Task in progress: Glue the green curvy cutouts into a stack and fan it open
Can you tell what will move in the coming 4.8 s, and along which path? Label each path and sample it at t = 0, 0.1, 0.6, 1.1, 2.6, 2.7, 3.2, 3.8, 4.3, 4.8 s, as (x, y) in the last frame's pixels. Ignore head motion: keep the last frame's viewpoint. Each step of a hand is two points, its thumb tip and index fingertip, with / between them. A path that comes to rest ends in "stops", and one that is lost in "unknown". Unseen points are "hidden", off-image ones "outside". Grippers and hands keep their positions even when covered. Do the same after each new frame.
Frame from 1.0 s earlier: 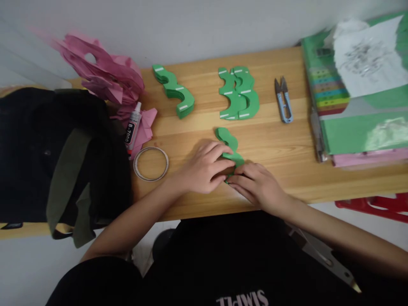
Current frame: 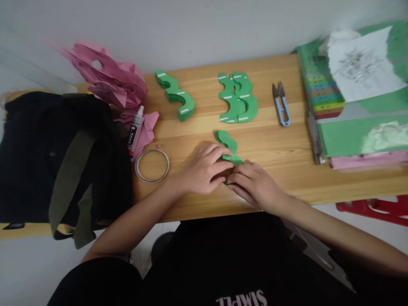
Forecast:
green curvy paper cutout: (232, 99) (232, 99) (232, 99) (232, 99) (237, 79) (225, 117) (214, 149) (243, 160) (237, 160) (235, 160)
left hand: (225, 176)/(232, 168) (225, 176)/(231, 169) (226, 177)/(231, 170) (224, 179)/(235, 170) (206, 139)/(213, 139) (196, 133)/(210, 137) (214, 142)/(210, 142) (233, 192)/(228, 178) (233, 185)/(231, 179) (231, 183)/(231, 179)
right hand: (229, 184)/(228, 183) (228, 183)/(228, 183) (242, 179)/(244, 180) (406, 39)/(402, 46) (237, 80)/(254, 96) (234, 130)/(245, 130) (216, 155)/(221, 156) (248, 170)/(251, 169) (242, 167)/(245, 168) (239, 166)/(243, 167)

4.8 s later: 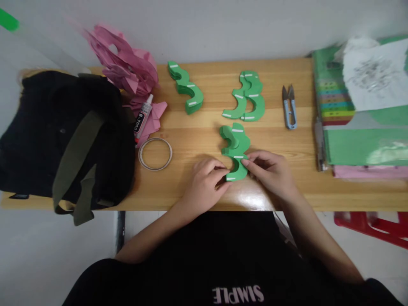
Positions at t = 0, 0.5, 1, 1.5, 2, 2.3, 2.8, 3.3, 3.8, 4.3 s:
green curvy paper cutout: (238, 156) (233, 155) (233, 152) stops
left hand: (231, 179)/(232, 175) (229, 178)/(230, 176) (228, 177)/(228, 175) (227, 176)/(227, 175) (228, 178)/(227, 176) (229, 173)/(226, 176) (228, 174)/(227, 176) stops
right hand: (241, 162)/(245, 164) (234, 160)/(235, 158) (234, 149)/(237, 154) (233, 148)/(235, 154) (233, 149)/(234, 152) (233, 149)/(234, 150) (226, 134)/(226, 137) (229, 131)/(231, 136) (226, 132)/(228, 135) (224, 132)/(227, 135)

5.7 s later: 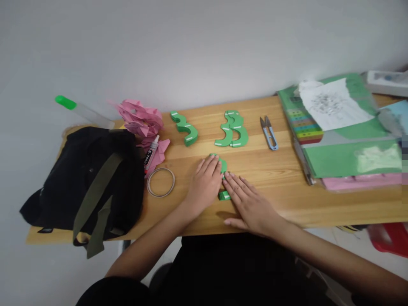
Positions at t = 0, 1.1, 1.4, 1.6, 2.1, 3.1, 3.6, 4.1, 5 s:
left hand: (221, 174)/(222, 164) (208, 160)/(215, 156) stops
right hand: (221, 221)/(221, 181) (227, 163)/(223, 165) (218, 158)/(216, 160) stops

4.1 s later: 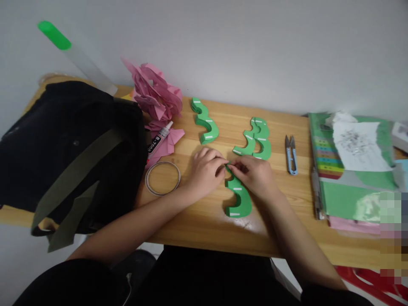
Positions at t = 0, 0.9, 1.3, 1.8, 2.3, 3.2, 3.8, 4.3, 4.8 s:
right hand: (230, 165)/(231, 168) (232, 165)/(231, 167) (227, 166)/(230, 166) (234, 170)/(232, 169) stops

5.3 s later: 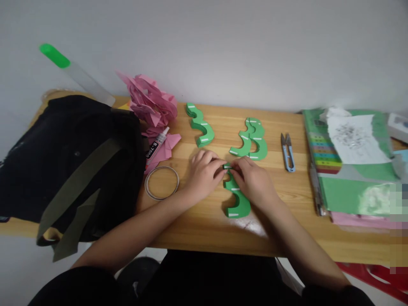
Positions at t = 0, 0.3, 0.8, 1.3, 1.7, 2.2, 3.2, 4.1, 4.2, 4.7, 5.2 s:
left hand: (225, 169)/(226, 164) (225, 170)/(226, 164) (225, 170)/(226, 164) (226, 170)/(225, 165) (226, 170)/(226, 164) (226, 170)/(226, 164) (226, 171)/(229, 166) (226, 171)/(232, 169) (226, 171)/(231, 168) (226, 170)/(230, 166) (232, 186)/(232, 182)
right hand: (233, 170)/(231, 169) (232, 168)/(232, 169) (232, 167)/(232, 168) (232, 163)/(231, 165) (232, 167)/(232, 168) (232, 164)/(232, 166) (247, 152)/(248, 153) unknown

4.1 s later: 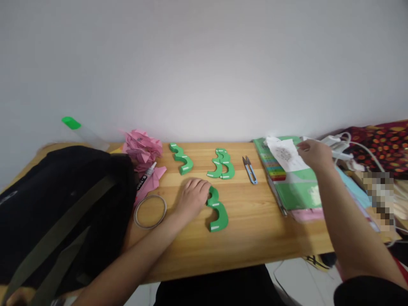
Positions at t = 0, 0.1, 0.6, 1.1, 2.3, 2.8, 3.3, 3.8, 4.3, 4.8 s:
left hand: (206, 191)/(211, 188) (206, 191)/(210, 187) (206, 190)/(209, 185) (212, 201)/(212, 199) (209, 200)/(212, 202) (208, 199)/(211, 201) (204, 208)/(209, 208) (210, 230)/(210, 224) stops

